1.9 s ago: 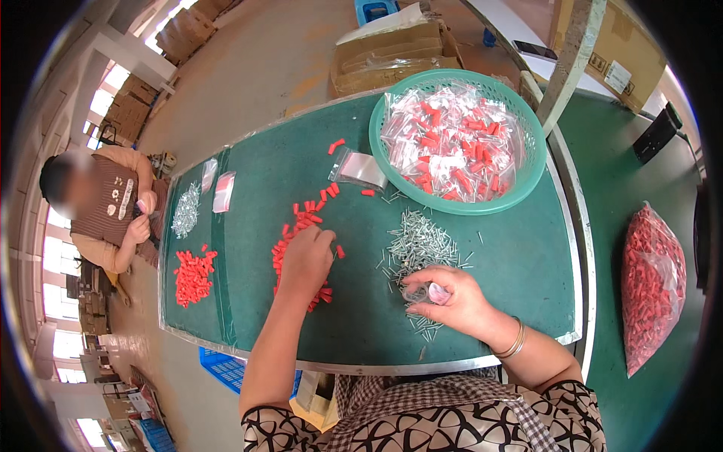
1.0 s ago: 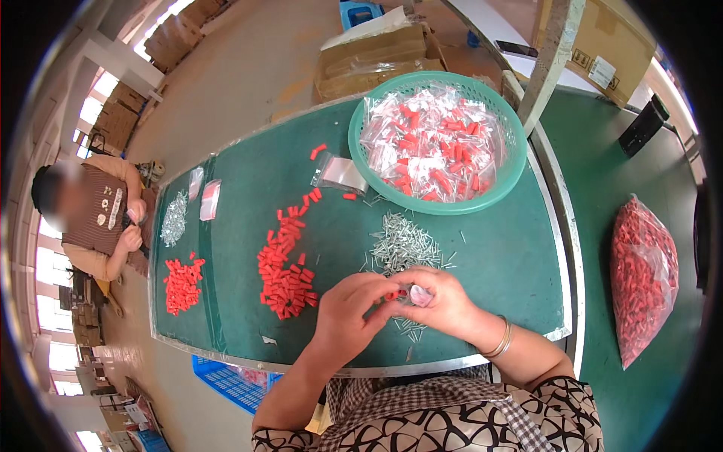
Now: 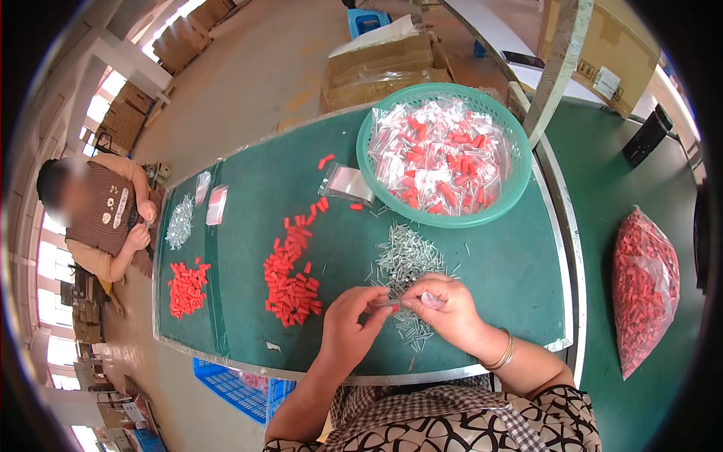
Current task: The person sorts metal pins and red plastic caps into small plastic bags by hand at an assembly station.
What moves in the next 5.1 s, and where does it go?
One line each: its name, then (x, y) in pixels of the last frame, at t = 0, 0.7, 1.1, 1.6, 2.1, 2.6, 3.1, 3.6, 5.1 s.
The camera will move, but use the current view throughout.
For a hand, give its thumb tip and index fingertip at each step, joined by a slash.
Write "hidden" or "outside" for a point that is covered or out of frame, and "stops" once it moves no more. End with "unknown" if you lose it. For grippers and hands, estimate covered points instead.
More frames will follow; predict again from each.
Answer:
small clear zip bag: hidden hidden hidden hidden (423, 290) (397, 300) (399, 305) (403, 298) (388, 287)
bundle of empty zip bags: (432, 299) (432, 303) (439, 291) (443, 287) (440, 287) (436, 295) (431, 296) (435, 302) (432, 304)
left hand: (388, 307)/(384, 298) (385, 312)/(382, 307) (375, 297)/(373, 293) (404, 283)/(403, 276) (411, 291)/(412, 287) (376, 298)/(381, 292) (390, 301)/(392, 297) (397, 300)/(398, 297) (394, 308)/(392, 302)
right hand: (406, 305)/(406, 299) (405, 308)/(407, 306) (409, 297)/(407, 294) (439, 267)/(426, 253) (434, 270)/(422, 252) (410, 300)/(406, 291) (407, 302)/(405, 300) (403, 302)/(417, 308) (407, 307)/(410, 305)

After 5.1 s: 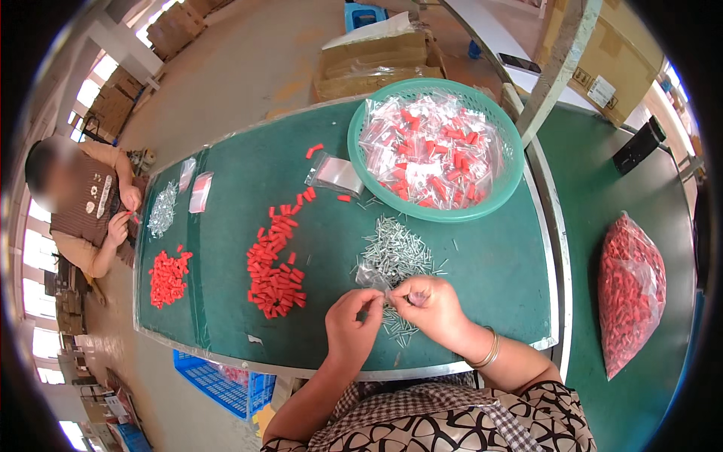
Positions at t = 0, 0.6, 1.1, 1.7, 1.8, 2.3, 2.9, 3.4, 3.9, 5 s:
small clear zip bag: (374, 280) (383, 282) (389, 282) (381, 302) (380, 304) (388, 310) (389, 308) (387, 305) (390, 308) (392, 300)
red plastic cap: hidden hidden hidden hidden hidden hidden hidden (326, 304) (388, 306) (395, 298)
left hand: (379, 302)/(377, 295) (379, 300)/(379, 296) (385, 297)/(381, 274) (374, 306)/(360, 263) (376, 308)/(360, 264) (296, 275)/(294, 270) (293, 277)/(298, 270) (340, 302)/(342, 289) (379, 316)/(375, 308) (344, 238)/(345, 232)
right hand: (392, 301)/(395, 299) (393, 305)/(399, 304) (397, 303)/(404, 302) (388, 326)/(374, 289) (387, 331)/(373, 295) (385, 333)/(377, 297) (384, 329)/(379, 294) (383, 325)/(378, 291) (380, 329)/(375, 293) (383, 325)/(386, 288)

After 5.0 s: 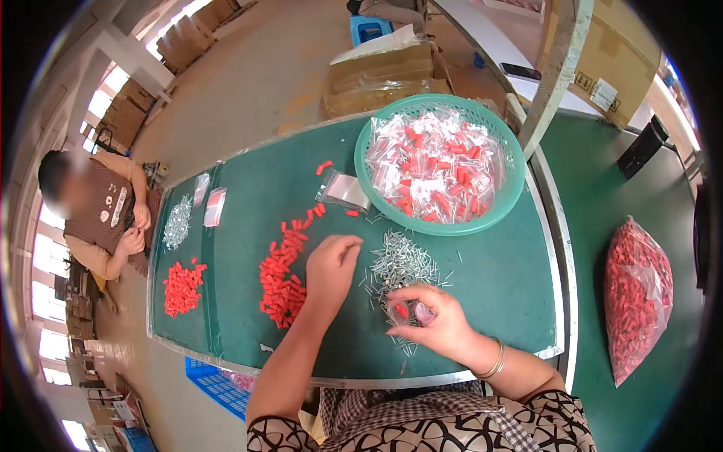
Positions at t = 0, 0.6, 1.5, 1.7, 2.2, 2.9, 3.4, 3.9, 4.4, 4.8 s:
few metal pins: hidden hidden hidden hidden hidden hidden hidden (366, 223) (390, 301) hidden
left hand: (353, 252)/(354, 247) (366, 220)/(366, 216) (381, 220)/(383, 210) (379, 222)/(382, 211) (365, 234)/(369, 215) (377, 227)/(381, 205) (380, 221)/(386, 212) (360, 226)/(361, 222) (390, 307)/(391, 297) (406, 320)/(405, 305)
right hand: (390, 335)/(393, 299) (389, 335)/(389, 302) (389, 335)/(387, 304) (389, 337)/(387, 307) (388, 338)/(384, 308) (388, 336)/(386, 308) (387, 335)/(387, 307) (387, 329)/(387, 300) (390, 321)/(393, 289) (395, 318)/(399, 287)

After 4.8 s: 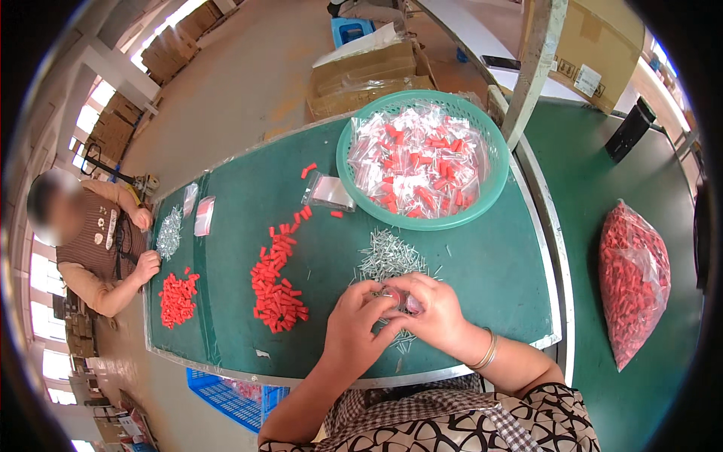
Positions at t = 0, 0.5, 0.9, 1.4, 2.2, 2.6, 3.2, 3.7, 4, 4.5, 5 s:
small clear zip bag: (391, 296) (383, 303) (382, 307) (382, 308) hidden hidden hidden hidden hidden hidden hidden
small clear zip bag: hidden hidden hidden hidden hidden hidden hidden hidden hidden (452, 326) (382, 335)
bundle of empty zip bags: (413, 303) (419, 299) (417, 301) (417, 302) (425, 296) (423, 289) (427, 295) (428, 291) (433, 289) (442, 296) (423, 306)
left hand: (397, 318)/(394, 303) (370, 312)/(373, 308) (372, 308)/(369, 301) (373, 308)/(371, 304) (366, 257)/(357, 243) (413, 303)/(411, 284) (406, 292)/(403, 285) (406, 293)/(396, 294) (406, 296)/(401, 292) (443, 346)/(433, 343) (359, 331)/(360, 324)
right hand: (386, 316)/(388, 285) (388, 306)/(387, 293) (389, 306)/(389, 302) (390, 308)/(391, 305) (417, 274)/(403, 261) (418, 272)/(403, 250) (423, 281)/(422, 264) (420, 278)/(419, 252) (428, 269)/(427, 245) (434, 261)/(424, 241) (407, 284)/(402, 298)

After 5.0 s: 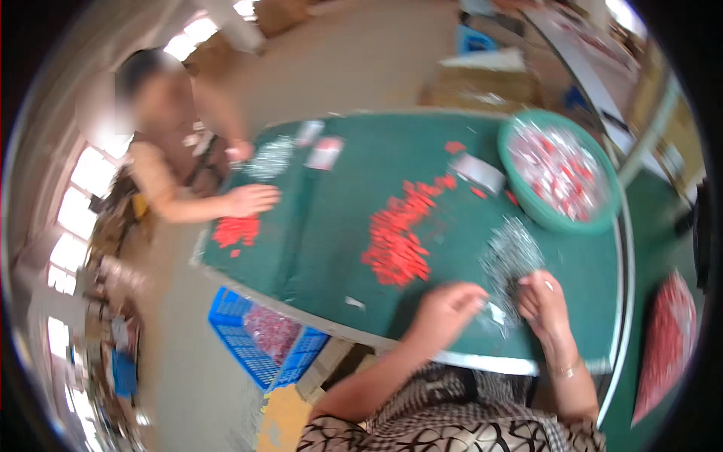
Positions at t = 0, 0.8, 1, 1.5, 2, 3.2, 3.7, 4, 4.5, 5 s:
small clear zip bag: (497, 314) (469, 306) (472, 303) (480, 295) (491, 294) (492, 284) (486, 308) (504, 305) stops
bundle of empty zip bags: (531, 302) (505, 305) (498, 306) hidden hidden (505, 311) (500, 317) (525, 313) stops
left hand: (478, 304)/(480, 297) (465, 299)/(465, 296) (467, 298)/(468, 297) (471, 295)/(472, 288) (489, 304)/(481, 291) (473, 289)/(472, 266) (472, 301)/(476, 262) (471, 289)/(473, 266) (484, 273)/(488, 265) (471, 261)/(474, 256)
right hand: (533, 273)/(524, 285) (474, 307)/(471, 303) (475, 304)/(481, 310) (489, 296)/(485, 302) (489, 303)/(495, 303) (491, 302)/(500, 302) (476, 323)/(481, 289) (493, 326)/(501, 294) (503, 328)/(510, 296) (498, 326)/(506, 294)

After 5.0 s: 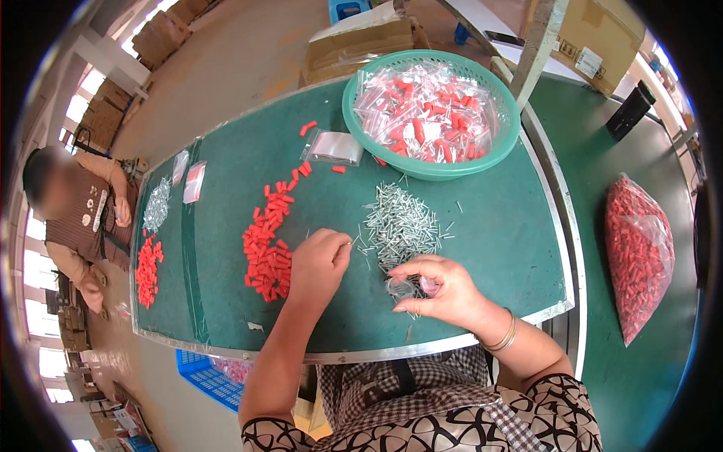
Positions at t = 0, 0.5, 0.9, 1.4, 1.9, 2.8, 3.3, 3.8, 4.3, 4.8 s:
bundle of empty zip bags: (429, 285) (429, 285) (427, 287) (424, 287) (424, 289) (418, 292) (422, 293) (425, 293) (420, 294) (417, 295)
few metal pins: hidden hidden (344, 245) (353, 254) (340, 259) (386, 288) (396, 293) (398, 294) (394, 294) hidden
left hand: (347, 248)/(347, 242) (360, 253)/(362, 251) (358, 249)/(354, 245) (351, 258)/(349, 248) (336, 261)/(335, 255) (371, 294)/(371, 287) (335, 273)/(336, 263) (280, 222)/(275, 203) (278, 215)/(277, 207) (379, 300)/(385, 286)

